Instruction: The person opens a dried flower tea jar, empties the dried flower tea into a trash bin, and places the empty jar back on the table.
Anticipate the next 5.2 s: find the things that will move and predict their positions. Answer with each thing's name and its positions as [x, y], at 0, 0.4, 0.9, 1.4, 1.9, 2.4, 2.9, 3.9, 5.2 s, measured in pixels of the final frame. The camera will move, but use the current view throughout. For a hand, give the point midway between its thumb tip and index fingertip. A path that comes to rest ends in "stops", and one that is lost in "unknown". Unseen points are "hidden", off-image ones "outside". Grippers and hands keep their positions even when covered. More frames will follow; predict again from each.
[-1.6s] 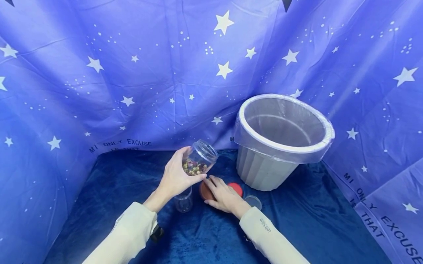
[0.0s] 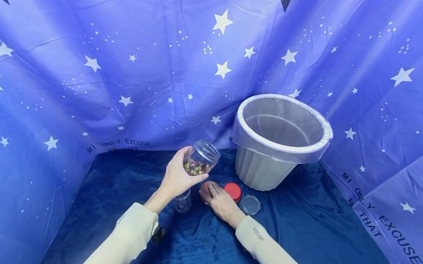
clear plastic tea jar: hidden [201, 160] [199, 157] [198, 157] [198, 156] [196, 153] [192, 146] [188, 141] [195, 136]
dried flower tea buds: hidden [196, 169] [194, 167] [193, 166] [193, 165] [192, 161] [189, 155] [185, 150] [192, 146]
right hand: [207, 198] [207, 198] [209, 193] [211, 180] [216, 174] [221, 163] [219, 156] [237, 124] [310, 110]

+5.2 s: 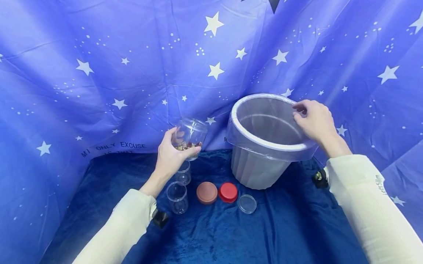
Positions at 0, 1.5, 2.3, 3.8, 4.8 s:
clear plastic tea jar: [190, 137] [188, 133] [207, 121] [233, 112] [239, 112]
dried flower tea buds: [187, 147] [186, 141] [200, 131] [225, 119] [234, 120]
left hand: [194, 136] [193, 133] [210, 123] [232, 111] [238, 108]
right hand: [301, 109] [325, 126] stops

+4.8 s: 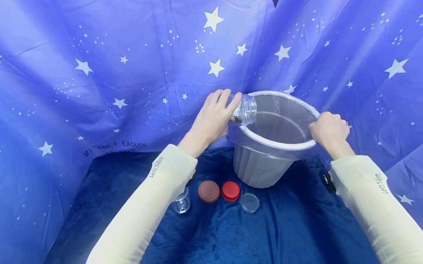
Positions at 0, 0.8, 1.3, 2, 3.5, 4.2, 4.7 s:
clear plastic tea jar: [240, 110] [247, 111] [252, 112] [258, 115] [240, 107] [239, 107] [244, 107]
dried flower tea buds: [235, 118] [241, 119] [245, 121] hidden [236, 117] [236, 117] [241, 117]
left hand: [238, 106] [247, 107] [254, 105] [265, 106] [238, 108] [238, 108] [244, 105]

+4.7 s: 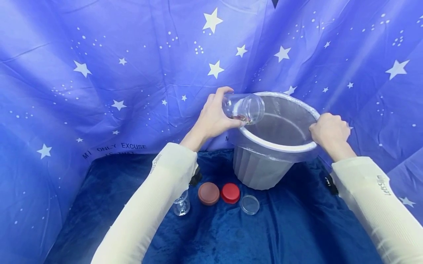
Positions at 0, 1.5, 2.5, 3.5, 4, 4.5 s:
clear plastic tea jar: [243, 109] [259, 114] [255, 111] [249, 109] [256, 110] [262, 115]
left hand: [244, 107] [269, 107] [260, 103] [250, 100] [266, 101] [274, 107]

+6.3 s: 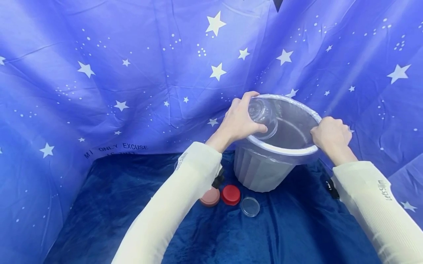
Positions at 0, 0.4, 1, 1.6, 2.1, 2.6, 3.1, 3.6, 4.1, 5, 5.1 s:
clear plastic tea jar: [262, 117] [261, 117] [254, 115] [257, 116] [256, 116] [255, 115] [251, 115] [247, 116] [241, 116] [218, 105] [214, 105]
left hand: [268, 111] [265, 112] [253, 111] [258, 115] [255, 116] [253, 118] [247, 119] [245, 118] [241, 117] [220, 109] [216, 109]

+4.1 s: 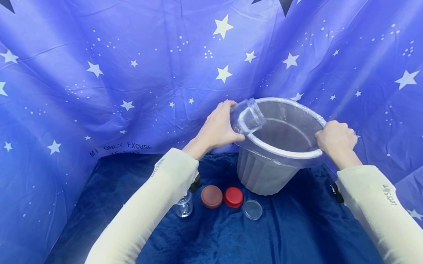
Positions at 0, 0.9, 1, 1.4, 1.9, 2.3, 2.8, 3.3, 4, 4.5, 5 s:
clear plastic tea jar: [247, 118] [224, 107] [220, 107] [206, 104] [189, 110] [176, 116] [164, 123] [158, 134] [158, 149] [157, 160] [156, 164]
left hand: [246, 120] [226, 111] [222, 111] [209, 109] [193, 111] [181, 117] [169, 124] [163, 135] [162, 151] [161, 161] [161, 166]

